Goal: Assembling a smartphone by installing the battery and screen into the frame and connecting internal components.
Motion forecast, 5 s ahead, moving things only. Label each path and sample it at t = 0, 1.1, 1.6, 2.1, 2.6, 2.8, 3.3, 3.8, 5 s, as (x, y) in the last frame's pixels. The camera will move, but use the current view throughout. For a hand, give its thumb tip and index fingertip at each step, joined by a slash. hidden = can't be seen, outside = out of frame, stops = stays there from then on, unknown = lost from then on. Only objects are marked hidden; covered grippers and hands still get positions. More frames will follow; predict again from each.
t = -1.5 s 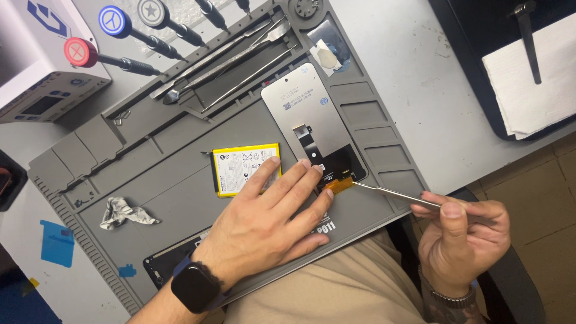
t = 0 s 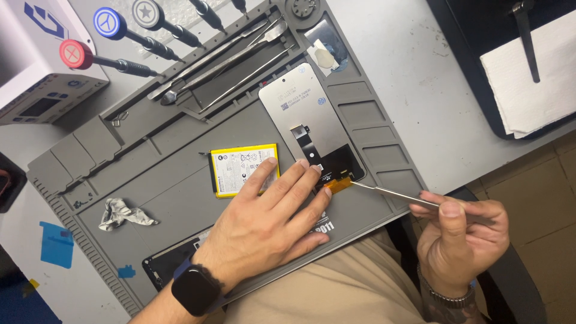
metal tweezers: (423, 202) (425, 203) (426, 201) (425, 201) (425, 201) (425, 201) (441, 201) (445, 203) (451, 207)
left hand: (332, 236)/(323, 194) (344, 243)/(323, 192) (349, 246)/(335, 184) (350, 251)/(333, 189) (352, 253)/(341, 186) (357, 251)/(343, 185) (361, 251)/(347, 181) (367, 252)/(348, 177) (342, 264)/(322, 200)
right hand: (448, 202)/(463, 205) (449, 201)/(466, 205) (449, 200)/(464, 205) (449, 200)/(465, 203) (449, 200)/(465, 204) (449, 199)/(466, 203) (468, 200)/(480, 205) (472, 202)/(484, 206) (484, 205)/(492, 206)

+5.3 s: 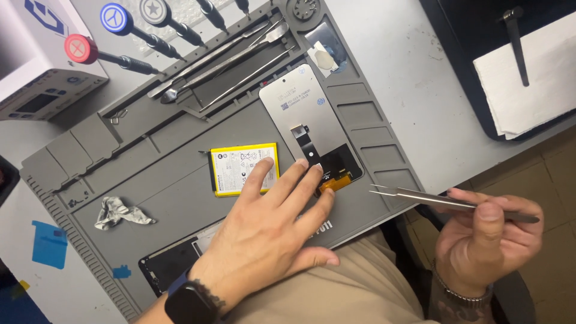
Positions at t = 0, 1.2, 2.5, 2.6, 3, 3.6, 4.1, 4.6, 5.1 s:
metal tweezers: (454, 204) (459, 207) (437, 112) (426, 93) (416, 93) (418, 111) stops
phone screen with orange flex cable: (311, 126) (311, 126) (311, 126) (311, 126) (311, 126) (305, 134) (324, 132) (330, 147) (299, 210)
left hand: (345, 263)/(325, 194) (342, 177)/(331, 170) (130, 209)/(122, 213) (154, 209)/(144, 215) (212, 135)/(237, 127) (154, 86)/(230, 83) (285, 81)/(286, 83) (274, 125)/(265, 108) (165, 274)/(97, 122)
right hand: (487, 202)/(492, 201) (494, 199)/(494, 193) (420, 87)/(431, 85) (404, 77)/(423, 73) (393, 76)/(420, 66) (300, 168)/(327, 101) (322, 141)/(346, 78) (398, 194)/(306, 139) (319, 307)/(247, 216)

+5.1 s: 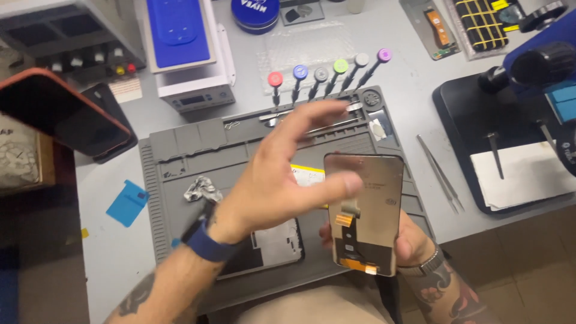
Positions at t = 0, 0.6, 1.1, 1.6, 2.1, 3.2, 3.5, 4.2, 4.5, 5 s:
phone screen with orange flex cable: (364, 214) (336, 247) (342, 242) (337, 240) (340, 230) (369, 176) (329, 204) (405, 210) (419, 219) (429, 226)
left hand: (354, 183)/(347, 109) (371, 136)/(378, 110) (311, 209)/(363, 154) (328, 207)/(355, 155) (246, 193)/(237, 216) (230, 264)/(200, 236) (212, 293)/(179, 231) (243, 228)/(241, 240) (256, 233)/(257, 248) (261, 222)/(256, 220)
right hand: (401, 251)/(331, 207) (377, 278)/(312, 226) (376, 273)/(315, 222) (370, 270)/(318, 222) (382, 261)/(315, 211) (342, 246)/(333, 177) (312, 266)/(319, 178) (366, 264)/(369, 192) (379, 268)/(381, 197) (391, 274)/(389, 200)

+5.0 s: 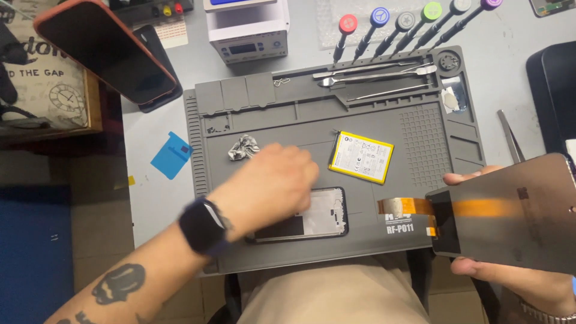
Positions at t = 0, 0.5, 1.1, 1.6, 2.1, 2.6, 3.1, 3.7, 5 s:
phone screen with orange flex cable: (506, 216) (510, 211) (476, 207) (475, 211) (428, 210) (377, 213) (352, 212) (324, 201) (315, 190)
black phone frame: (297, 216) (297, 216) (297, 216) (287, 215) (299, 219) (293, 224) (291, 219) (284, 220) (283, 206)
left hand: (304, 190)/(299, 187) (214, 119)/(248, 89) (250, 252)/(233, 187) (255, 259)/(240, 194) (283, 265)/(253, 190) (268, 276)/(240, 192) (275, 268)/(242, 191) (264, 269)/(238, 185) (255, 241)/(241, 161)
right hand: (453, 262)/(460, 181) (464, 259)/(479, 175) (450, 253)/(462, 168) (449, 257)/(453, 174) (401, 259)/(449, 161) (373, 257)/(391, 172) (355, 260)/(367, 174) (344, 255)/(347, 165) (336, 254)/(334, 154)

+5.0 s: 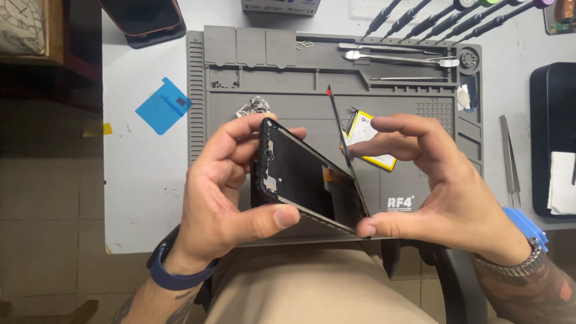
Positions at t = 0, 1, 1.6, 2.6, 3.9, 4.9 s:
phone screen with orange flex cable: (349, 167) (342, 183) (322, 177) (313, 195) (307, 198) (275, 203)
black phone frame: (311, 180) (308, 180) (308, 183) (311, 193) (302, 197) (273, 203)
left hand: (293, 214)/(272, 121) (297, 210)/(272, 124) (300, 219)/(275, 121) (308, 223)/(280, 131) (280, 245)/(269, 128) (200, 181)/(242, 115)
right hand: (364, 237)/(380, 128) (355, 245)/(363, 138) (347, 246)/(352, 149) (330, 282)/(322, 185) (368, 272)/(366, 141) (379, 251)/(343, 234)

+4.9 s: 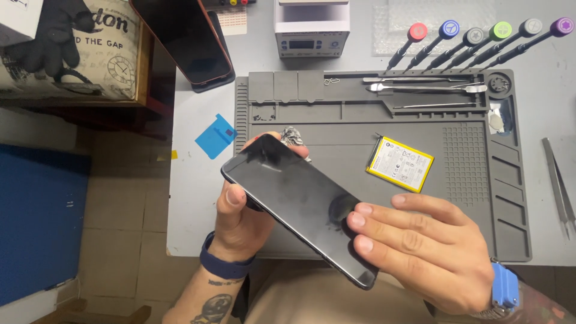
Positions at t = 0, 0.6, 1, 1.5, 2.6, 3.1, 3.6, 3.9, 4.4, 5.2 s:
phone screen with orange flex cable: (300, 211) (341, 194) (353, 194) (352, 193) (386, 165) (369, 173) (343, 188) (300, 164) (349, 212) (377, 219)
black phone frame: (300, 212) (336, 194) (350, 193) (350, 191) (385, 167) (369, 173) (342, 187) (299, 163) (349, 212) (377, 219)
left hand: (242, 190)/(276, 140) (316, 258)/(301, 142) (325, 218)/(313, 192) (320, 212)/(316, 198) (243, 186)/(254, 121) (344, 193)/(339, 149) (330, 159)/(353, 129) (257, 143)/(284, 104) (311, 196)/(386, 201) (351, 224)/(391, 205)
right hand: (390, 257)/(358, 240) (344, 235)/(356, 190) (351, 206)/(380, 186) (351, 204)/(381, 189) (386, 216)/(373, 158) (424, 160)/(367, 159) (401, 169)/(342, 179) (353, 217)/(339, 193) (404, 186)/(397, 166) (386, 206)/(383, 181)

